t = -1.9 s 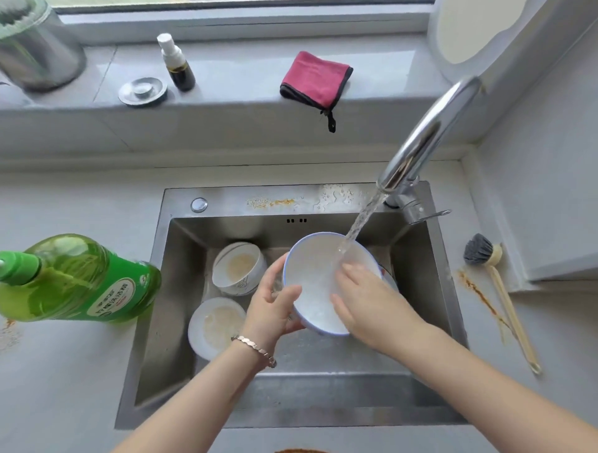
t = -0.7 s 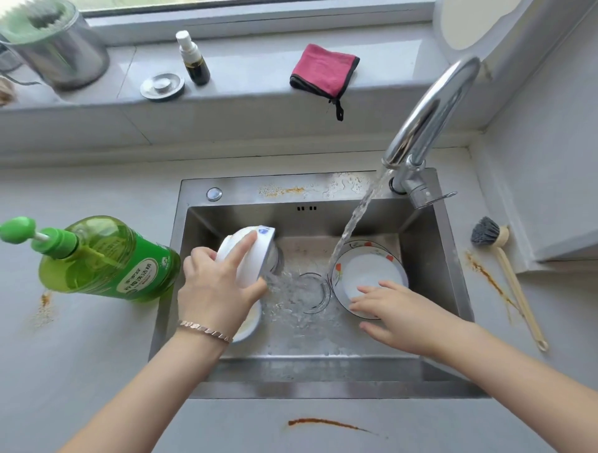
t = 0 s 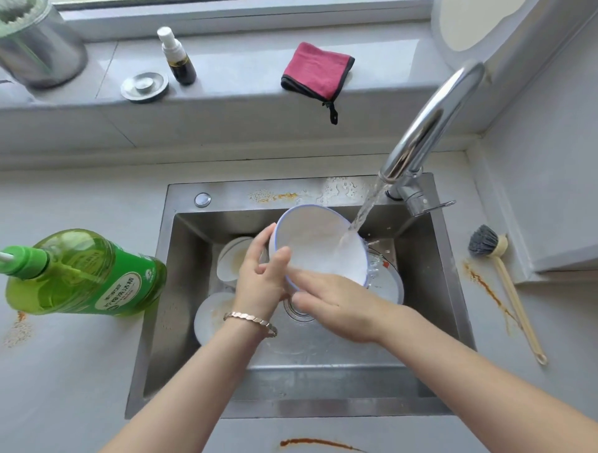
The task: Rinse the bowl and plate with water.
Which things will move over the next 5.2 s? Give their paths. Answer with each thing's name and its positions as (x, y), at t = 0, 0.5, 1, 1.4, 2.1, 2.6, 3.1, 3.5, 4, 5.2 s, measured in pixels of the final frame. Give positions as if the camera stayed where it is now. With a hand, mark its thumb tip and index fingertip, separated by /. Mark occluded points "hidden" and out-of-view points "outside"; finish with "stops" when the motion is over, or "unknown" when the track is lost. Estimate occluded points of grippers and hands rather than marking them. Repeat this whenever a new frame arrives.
white bowl with blue rim and blue flowers: (320, 248) (307, 278) (354, 253) (318, 259) (358, 258) (316, 319) (345, 269) (329, 306) (380, 308) (373, 281)
left hand: (293, 248)/(283, 224) (252, 249)/(265, 263) (329, 245)/(327, 242) (297, 251)/(289, 246) (312, 247)/(311, 244) (283, 300)/(293, 304) (299, 260)/(297, 240) (239, 317)/(242, 310) (262, 324)/(262, 318) (203, 332)/(207, 327)
right hand: (286, 294)/(263, 262) (327, 272)/(320, 272) (394, 236)/(378, 238) (334, 253)/(334, 247) (369, 275)/(386, 238) (333, 357)/(335, 292) (376, 292)/(364, 262) (336, 314)/(340, 265) (392, 308)/(404, 288) (252, 337)/(258, 333)

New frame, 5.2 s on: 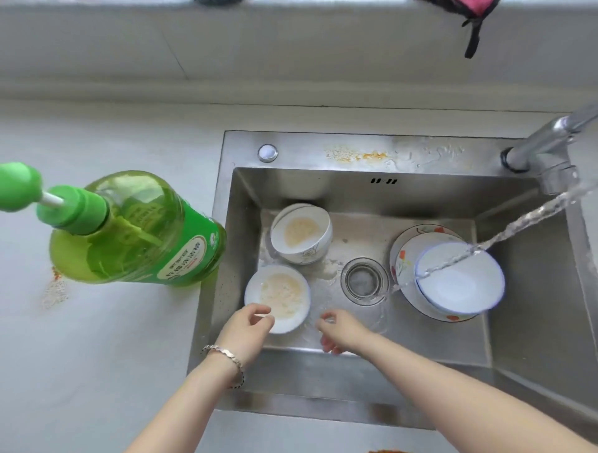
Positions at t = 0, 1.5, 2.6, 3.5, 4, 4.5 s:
white bowl with blue rim and blue flowers: (278, 298) (549, 335) (534, 284) (325, 317) (524, 289) (562, 249)
left hand: (272, 313)/(275, 308) (369, 336)/(368, 321) (441, 239)/(437, 228) (339, 290)/(292, 246) (433, 230)/(407, 249) (459, 213)/(461, 225)
right hand: (317, 321)/(319, 315) (566, 329)/(537, 284) (465, 278)/(431, 248) (476, 330)/(442, 312) (488, 330)/(479, 319) (560, 216)/(518, 221)

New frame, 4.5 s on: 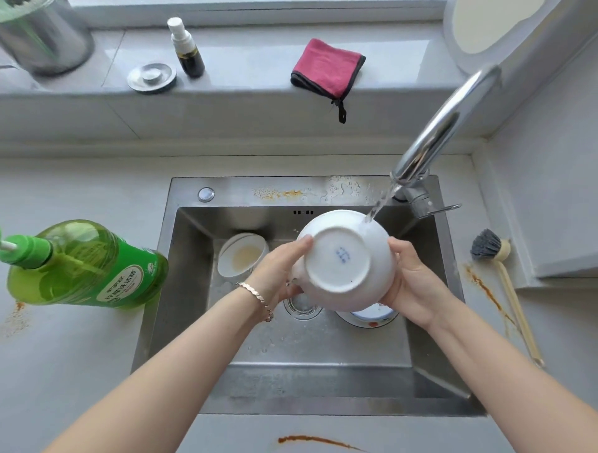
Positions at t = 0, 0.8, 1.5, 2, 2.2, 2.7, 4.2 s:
white bowl with blue rim and blue flowers: (344, 260) (314, 251) (341, 278) (336, 275) (329, 274) (352, 286) (366, 288)
left hand: (312, 238)/(320, 246) (304, 245)/(280, 227) (304, 241)/(314, 273) (317, 271)/(297, 233) (302, 276)/(293, 237) (230, 332)/(231, 331) (256, 336)/(258, 332)
right hand: (382, 237)/(357, 241) (333, 258)/(334, 236) (352, 308)/(366, 250) (377, 268)/(351, 268) (373, 286)/(351, 260) (368, 278)/(377, 249) (394, 295)/(395, 288)

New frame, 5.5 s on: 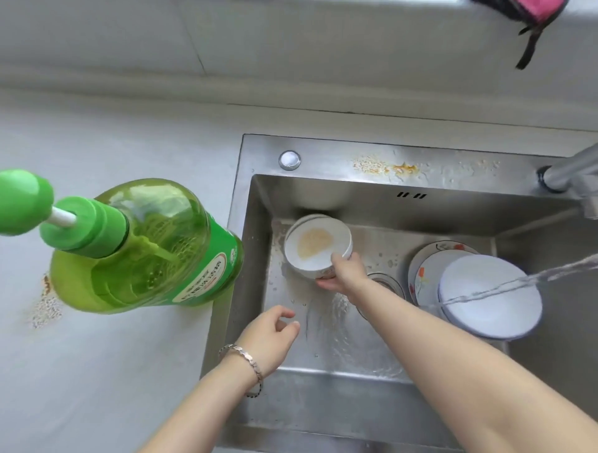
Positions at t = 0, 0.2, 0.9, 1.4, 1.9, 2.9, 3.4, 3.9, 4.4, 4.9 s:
white bowl with dark line pattern: (319, 246) (330, 249) outside outside (593, 330) (462, 404) (592, 365) (577, 293) (575, 295) outside
left hand: (295, 317)/(296, 310) (292, 329)/(296, 323) (491, 300)/(492, 294) (494, 288)/(483, 268) (501, 305)/(471, 265) (438, 340)/(368, 275) (398, 270)/(406, 287) (512, 271)/(494, 272) (530, 267)/(517, 267) (464, 262)/(478, 265)
right hand: (330, 257)/(338, 253) (346, 271)/(352, 250) (590, 353)/(560, 305) outside/(590, 266) (568, 343)/(496, 314) outside/(418, 418) outside/(576, 330) outside outside/(594, 264) outside

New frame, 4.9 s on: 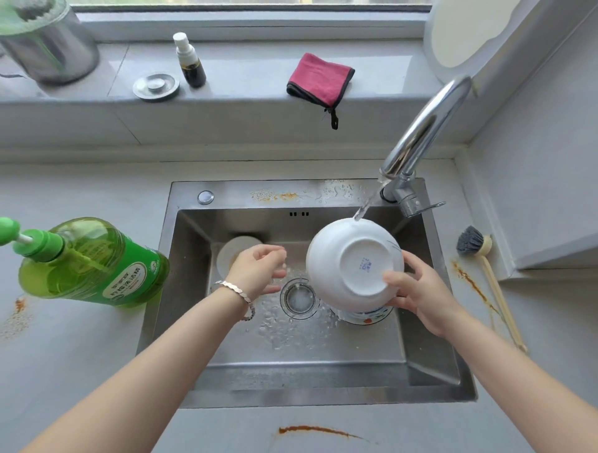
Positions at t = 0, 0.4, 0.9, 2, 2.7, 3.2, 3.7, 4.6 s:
white bowl with dark line pattern: (355, 264) (340, 243) (304, 330) (236, 341) stops
white bowl with blue rim and blue flowers: (238, 257) (238, 257) (238, 257) (238, 257) (240, 261) (231, 240) (287, 258) (317, 245)
left hand: (282, 249)/(287, 249) (233, 314)/(240, 315) (209, 344)/(215, 343) (187, 330)/(193, 328) (198, 309)/(203, 306) (181, 316)/(186, 315) (227, 296)/(230, 295) (290, 242)/(293, 229)
right hand: (384, 278)/(375, 249) (355, 252)/(367, 228) (312, 351)/(299, 303) (216, 351)/(220, 344) (258, 276)/(261, 267) (269, 257)/(249, 218) (317, 279)/(318, 247) (319, 278)/(306, 288)

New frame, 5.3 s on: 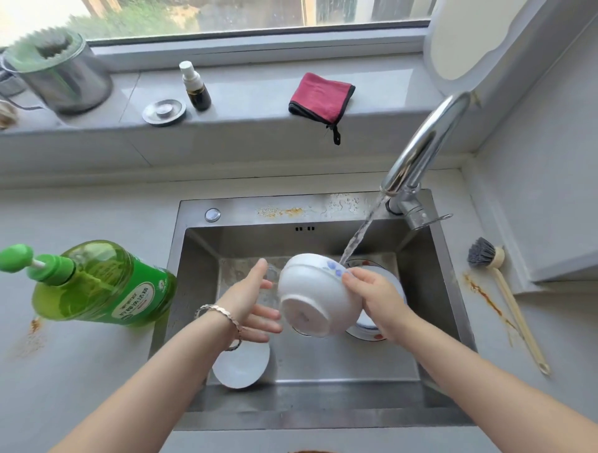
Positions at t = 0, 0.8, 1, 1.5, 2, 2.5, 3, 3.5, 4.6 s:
white bowl with blue rim and blue flowers: (319, 294) (368, 279) (355, 271) (335, 269) (363, 314) (322, 275) (273, 290) (211, 346) (224, 344)
left hand: (267, 260)/(277, 286) (355, 256)/(341, 268) (295, 240)/(305, 252) (267, 277)/(270, 281) (336, 291)/(332, 301) (304, 270)/(289, 244) (280, 282)/(267, 243) (225, 328)/(214, 296) (213, 359)/(227, 331)
right hand: (338, 272)/(332, 286) (380, 286)/(380, 269) (383, 282)/(370, 266) (344, 288)/(361, 241) (370, 334)/(368, 281) (415, 236)/(442, 211) (401, 271)/(395, 247) (312, 338)/(312, 327) (271, 353)/(262, 332)

